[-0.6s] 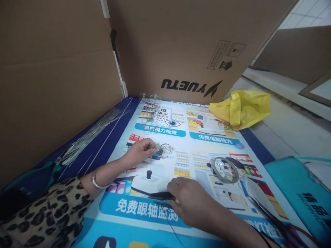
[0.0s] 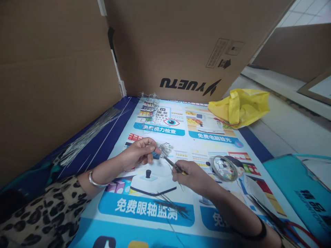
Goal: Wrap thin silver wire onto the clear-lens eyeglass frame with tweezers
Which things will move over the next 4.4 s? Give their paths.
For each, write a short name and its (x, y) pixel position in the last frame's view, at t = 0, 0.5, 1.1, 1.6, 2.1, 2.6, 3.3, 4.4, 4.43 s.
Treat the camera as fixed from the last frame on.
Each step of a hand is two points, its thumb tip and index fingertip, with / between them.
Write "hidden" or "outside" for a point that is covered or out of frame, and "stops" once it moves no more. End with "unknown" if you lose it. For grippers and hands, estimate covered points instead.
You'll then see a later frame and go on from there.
yellow-handled needle-nose pliers: (177, 167) (175, 171) (177, 168) (178, 166) (179, 165) (179, 164) (177, 166) (180, 156) (180, 156)
short thin silver wire piece: hidden hidden hidden hidden hidden (158, 152) hidden (168, 167) (168, 167)
left hand: (156, 147)/(154, 148) (156, 148)/(156, 149) (155, 146)/(155, 149) (154, 146)/(153, 151) (153, 147)/(153, 151) (157, 154)/(159, 154) (162, 172)/(165, 171) (169, 166)/(165, 172) (169, 166)/(165, 172)
right hand: (175, 176)/(175, 178) (175, 177)/(178, 182) (177, 175)/(177, 178) (177, 174)/(174, 175) (175, 174)/(172, 172) (174, 172)/(171, 171) (173, 176)/(172, 176) (170, 164)/(171, 163) (170, 164)/(171, 163)

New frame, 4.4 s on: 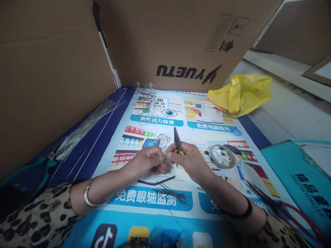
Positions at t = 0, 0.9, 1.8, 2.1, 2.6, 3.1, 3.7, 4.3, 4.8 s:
yellow-handled needle-nose pliers: (178, 146) (177, 140) (174, 149) (175, 148) (173, 149) (172, 149) stops
short thin silver wire piece: (165, 157) (165, 149) (157, 143) (158, 143) (158, 144) (158, 145) stops
left hand: (167, 157)/(163, 162) (167, 146)/(162, 152) (155, 135)/(154, 142) (157, 136)/(154, 143) (155, 136)/(153, 143) (156, 137)/(154, 145) (157, 137)/(154, 145) (159, 139)/(155, 146) (158, 140)/(156, 148)
right hand: (167, 155)/(169, 153) (167, 148)/(170, 148) (175, 148)/(172, 144) (178, 145)/(175, 140) (177, 146)/(173, 142) (177, 147)/(172, 143) (177, 146)/(173, 142) (177, 146)/(173, 142) (175, 147)/(174, 145)

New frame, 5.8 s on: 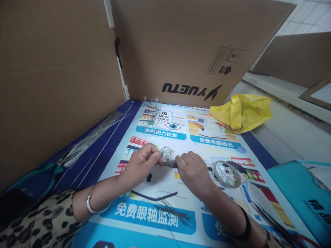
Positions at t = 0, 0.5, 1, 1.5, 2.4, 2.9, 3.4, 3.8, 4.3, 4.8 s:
yellow-handled needle-nose pliers: (175, 164) (175, 166) (176, 164) (175, 164) (172, 169) (172, 169) (172, 168) (173, 172) (180, 170) (178, 172)
short thin silver wire piece: (162, 159) (164, 160) (163, 159) (163, 162) (161, 165) (162, 166) (162, 167) (167, 169) (166, 163) (164, 165)
left hand: (160, 153)/(160, 159) (160, 155)/(161, 160) (161, 154)/(161, 159) (163, 157)/(160, 161) (165, 158)/(160, 163) (166, 159)/(160, 164) (162, 158)/(159, 165) (161, 172)/(160, 177) (159, 161)/(160, 169) (160, 165)/(162, 170)
right hand: (180, 162)/(178, 164) (177, 167)/(177, 170) (179, 163)/(179, 166) (180, 160)/(176, 155) (177, 164)/(171, 159) (176, 164)/(171, 159) (175, 163)/(173, 160) (178, 169)/(177, 174) (181, 169)/(177, 168) (175, 173)/(176, 176)

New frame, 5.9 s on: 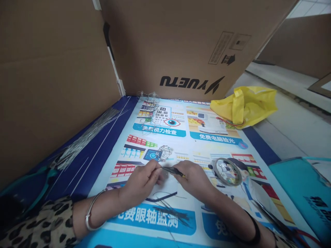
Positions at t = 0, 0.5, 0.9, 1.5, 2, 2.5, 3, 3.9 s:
yellow-handled needle-nose pliers: (177, 172) (183, 166) (186, 162) (186, 160) (185, 161) (182, 154) (178, 146) (171, 142)
short thin silver wire piece: (162, 166) (161, 161) (157, 148) (157, 151) (158, 151) (160, 149) hidden hidden
left hand: (160, 170)/(161, 176) (155, 163)/(156, 170) (149, 149)/(155, 148) (153, 151)/(158, 151) (154, 151)/(157, 154) (155, 150)/(155, 152) (160, 140)/(158, 142) (160, 141)/(158, 145)
right hand: (174, 172)/(174, 176) (175, 165)/(176, 168) (177, 161)/(177, 165) (175, 161)/(177, 164) (176, 160)/(176, 163) (176, 153)/(178, 159) (175, 146)/(175, 147) (172, 143)/(170, 141)

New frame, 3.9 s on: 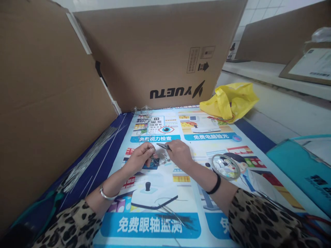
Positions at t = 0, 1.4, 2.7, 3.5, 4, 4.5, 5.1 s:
yellow-handled needle-nose pliers: (167, 147) (169, 149) (169, 149) (172, 150) (168, 152) stops
left hand: (154, 148)/(153, 152) (153, 149)/(153, 153) (157, 156)/(155, 155) (154, 155)/(155, 155) (154, 157)/(157, 159) stops
right hand: (168, 148)/(166, 147) (169, 148)/(167, 148) (169, 149)/(167, 148) (172, 150)/(171, 150) (172, 149)/(170, 149) (171, 155)/(172, 156) (174, 151)/(174, 154)

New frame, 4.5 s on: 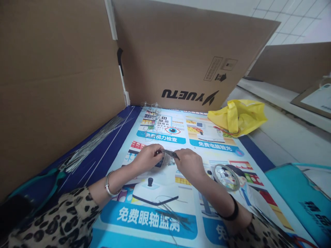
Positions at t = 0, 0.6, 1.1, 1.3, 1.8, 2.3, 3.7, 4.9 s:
silver wire frame with clear pieces: (167, 159) (166, 161) (166, 162) (167, 161) (166, 167) (164, 169) (164, 167) (167, 165)
left hand: (162, 154)/(164, 156) (160, 155)/(163, 158) (161, 156)/(163, 158) (161, 156)/(163, 158) (161, 160)/(161, 163) (162, 161)/(162, 166) (163, 157)/(163, 161) (162, 155)/(162, 159)
right hand: (177, 156)/(177, 158) (181, 153)/(180, 156) (180, 156)/(180, 158) (178, 159)/(179, 161) (179, 160)/(180, 163) (181, 156)/(181, 160) (175, 161)/(179, 164) (183, 157)/(182, 160)

